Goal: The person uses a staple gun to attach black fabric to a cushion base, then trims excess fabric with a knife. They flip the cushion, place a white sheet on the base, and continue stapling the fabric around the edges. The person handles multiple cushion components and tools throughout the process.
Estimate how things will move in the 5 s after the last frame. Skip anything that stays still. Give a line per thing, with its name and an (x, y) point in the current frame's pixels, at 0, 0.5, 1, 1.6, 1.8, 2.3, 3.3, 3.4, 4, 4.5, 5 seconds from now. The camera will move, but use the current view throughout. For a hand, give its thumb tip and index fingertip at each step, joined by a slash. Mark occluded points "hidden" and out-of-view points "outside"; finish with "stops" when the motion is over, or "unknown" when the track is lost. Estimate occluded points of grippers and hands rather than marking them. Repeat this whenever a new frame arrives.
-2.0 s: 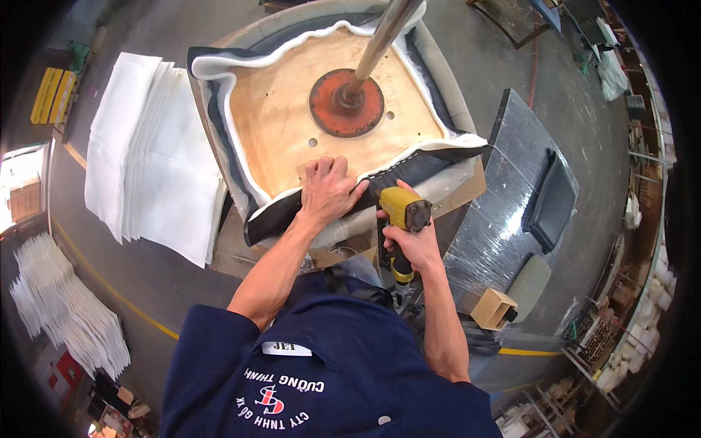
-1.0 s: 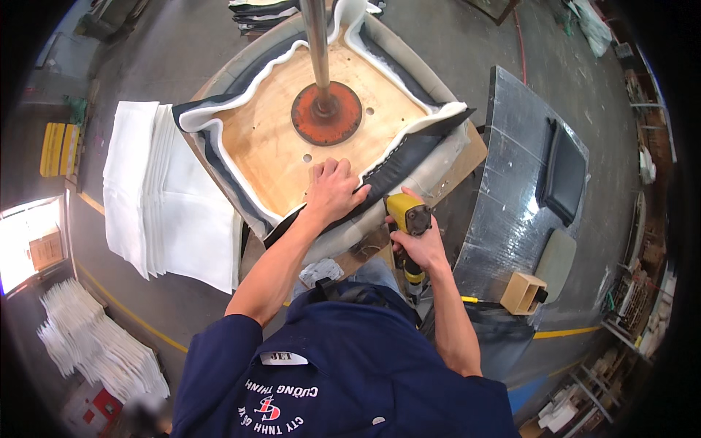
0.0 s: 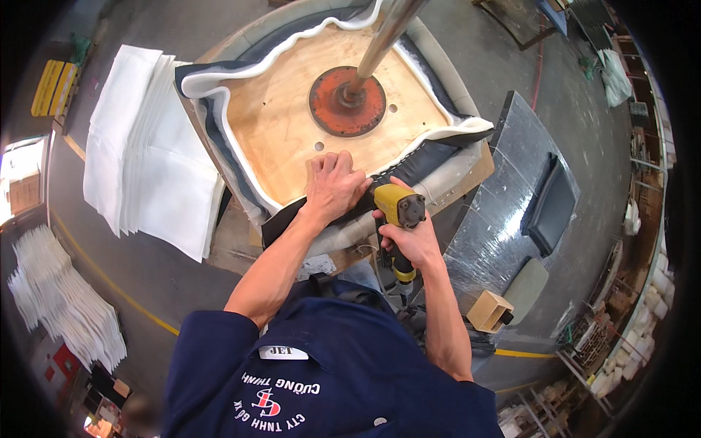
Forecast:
yellow pneumatic staple gun: (400, 218) (398, 219) (391, 214) (389, 223) (386, 221) (406, 280) (390, 230) (388, 228) (384, 231) (384, 233) (433, 299)
left hand: (368, 183)/(357, 183) (362, 187)/(356, 178) (363, 188)/(358, 184) (362, 189)/(358, 182) (360, 190)/(360, 184) (328, 201)/(327, 186) (358, 193)/(353, 184) (358, 193)/(352, 185) (356, 192)/(355, 180) (352, 194)/(356, 184) (345, 200)/(346, 184)
right hand: (385, 230)/(392, 182) (383, 229)/(392, 184) (375, 226)/(384, 183) (373, 236)/(383, 187) (370, 231)/(379, 187) (392, 285)/(412, 248) (373, 243)/(384, 193) (371, 241)/(380, 193) (366, 243)/(379, 194) (367, 248)/(379, 199) (421, 295)/(449, 282)

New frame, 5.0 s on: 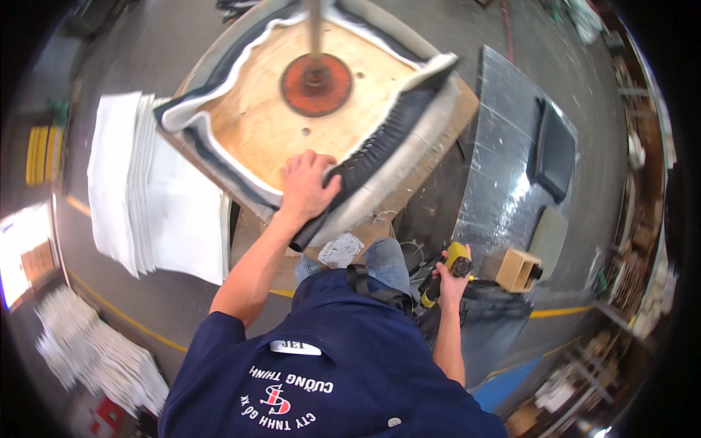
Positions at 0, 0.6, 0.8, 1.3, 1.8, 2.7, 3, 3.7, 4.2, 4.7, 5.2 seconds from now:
yellow pneumatic staple gun: (451, 266) (460, 254) (466, 243) (466, 242) (471, 244) (390, 193) (375, 186) (380, 189) (460, 260) (471, 243) (472, 245)
left hand: (335, 179)/(332, 164) (308, 177)/(303, 168) (313, 171)/(306, 162) (313, 174)/(307, 166) (320, 176)/(312, 169) (347, 172)/(334, 167) (348, 173)/(336, 168) (347, 171)/(335, 166) (330, 174)/(320, 170) (323, 173)/(315, 169) (319, 169)/(309, 164)
right hand: (439, 265)/(464, 245) (462, 247)/(473, 258) (468, 237)/(479, 250) (471, 257)/(477, 261) (469, 233)/(484, 241) (385, 200)/(384, 189) (379, 194)/(379, 185) (382, 194)/(387, 181) (458, 253)/(468, 251) (461, 249)/(475, 252) (449, 273)/(445, 279)

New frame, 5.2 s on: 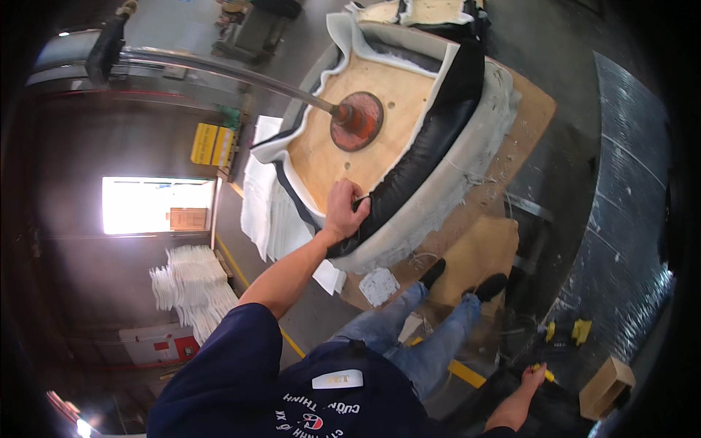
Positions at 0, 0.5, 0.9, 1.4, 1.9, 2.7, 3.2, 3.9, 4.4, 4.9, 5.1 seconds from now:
yellow-handled screwdriver: (542, 372) (443, 379) (314, 308) (298, 302) (273, 299) (232, 288) (209, 259) (315, 300) (311, 311) (324, 304) (326, 303)
left hand: (366, 202)/(357, 196) (362, 203)/(353, 197) (355, 202)/(345, 197) (353, 201)/(345, 196) (352, 200)/(345, 194) (355, 198)/(348, 193) (364, 210)/(361, 176) (367, 212)/(367, 182) stops
right hand: (544, 359)/(537, 365) (486, 358)/(504, 356) (397, 333)/(414, 315) (391, 330)/(406, 310) (378, 331)/(387, 305) (365, 326)/(369, 300) (350, 306)/(357, 283) (386, 325)/(398, 310) (384, 323)/(394, 307) (400, 320)/(408, 305) (404, 318)/(414, 305)

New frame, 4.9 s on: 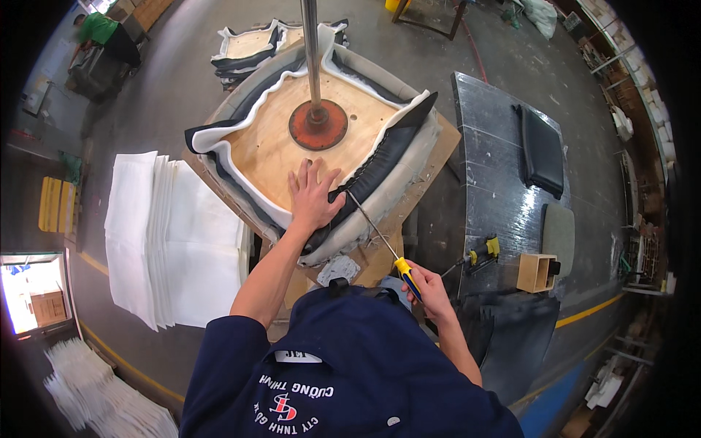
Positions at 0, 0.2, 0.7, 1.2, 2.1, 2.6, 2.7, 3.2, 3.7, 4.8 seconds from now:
yellow-handled screwdriver: (398, 260) (399, 259) (399, 259) (379, 288) (400, 213) (394, 186) (411, 202) (403, 247) (396, 260) (405, 249)
left hand: (340, 196)/(337, 172) (335, 194)/(336, 173) (328, 193)/(328, 172) (305, 257)/(314, 251) (253, 178)/(232, 165) (250, 184)/(222, 174) (255, 185)/(226, 174) (258, 181)/(230, 169) (260, 175)/(234, 164) (344, 203)/(345, 190)
right hand: (412, 270)/(403, 263) (413, 267)/(406, 261) (415, 267)/(398, 268) (409, 280)/(395, 293) (436, 229)/(420, 211) (435, 203)/(417, 188) (439, 217)/(424, 200) (421, 253)/(420, 240) (412, 257)/(410, 247) (421, 244)/(410, 252)

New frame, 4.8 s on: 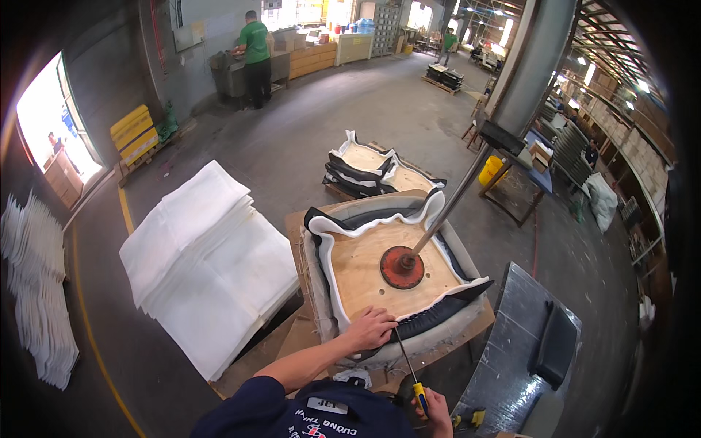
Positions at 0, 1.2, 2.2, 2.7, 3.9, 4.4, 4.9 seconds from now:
yellow pneumatic staple gun: (469, 419) (469, 419) (469, 419) (469, 419) (450, 427) (426, 371) (424, 345)
yellow-handled screwdriver: (417, 384) (417, 383) outside outside outside stops
left hand: (388, 333)/(395, 324) (384, 333)/(391, 324) (413, 388)/(415, 388) (419, 414)/(423, 408) (359, 319)/(351, 314) (382, 329)/(371, 324) (396, 329)/(389, 326)
right hand: (428, 388)/(415, 391) (420, 388)/(421, 386) outside outside (441, 425)/(444, 426) (408, 379)/(419, 369) (413, 352)/(411, 345)

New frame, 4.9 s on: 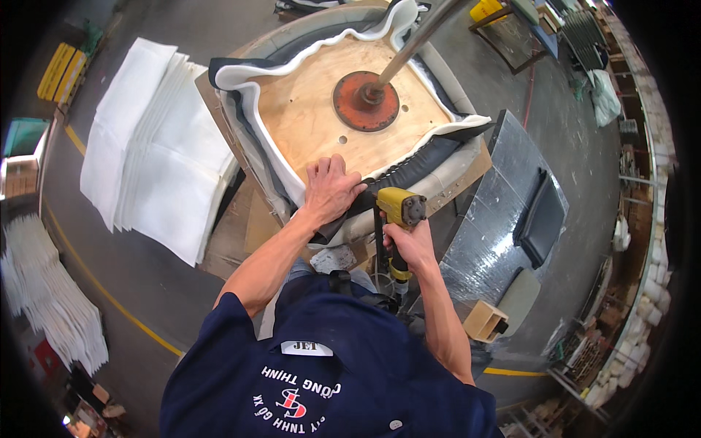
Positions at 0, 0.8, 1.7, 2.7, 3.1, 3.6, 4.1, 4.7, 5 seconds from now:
yellow pneumatic staple gun: (399, 218) (397, 211) (403, 207) (404, 253) (402, 227) (413, 206) (424, 187) (422, 223) (403, 216)
plywood seat cushion with black cover: (347, 120) (347, 121) (344, 113) (357, 124) (353, 116) (352, 112) (361, 113) stops
padded swivel jig on a square board: (346, 140) (346, 140) (343, 127) (353, 138) (350, 133) (350, 133) (356, 131) stops
left hand: (363, 189)/(352, 185) (363, 193)/(355, 185) (373, 190)/(366, 185) (374, 210)/(364, 198) (379, 201)/(368, 189) (387, 191)/(377, 185) (392, 176)/(390, 168) (365, 198)/(353, 187) (364, 189)/(358, 183)
right hand: (385, 226)/(383, 214) (386, 222)/(382, 210) (393, 220)/(393, 205) (389, 260)/(403, 233) (385, 237)/(396, 215) (399, 219)/(404, 202) (412, 200)/(417, 185) (407, 221)/(407, 211) (388, 221)/(384, 211)

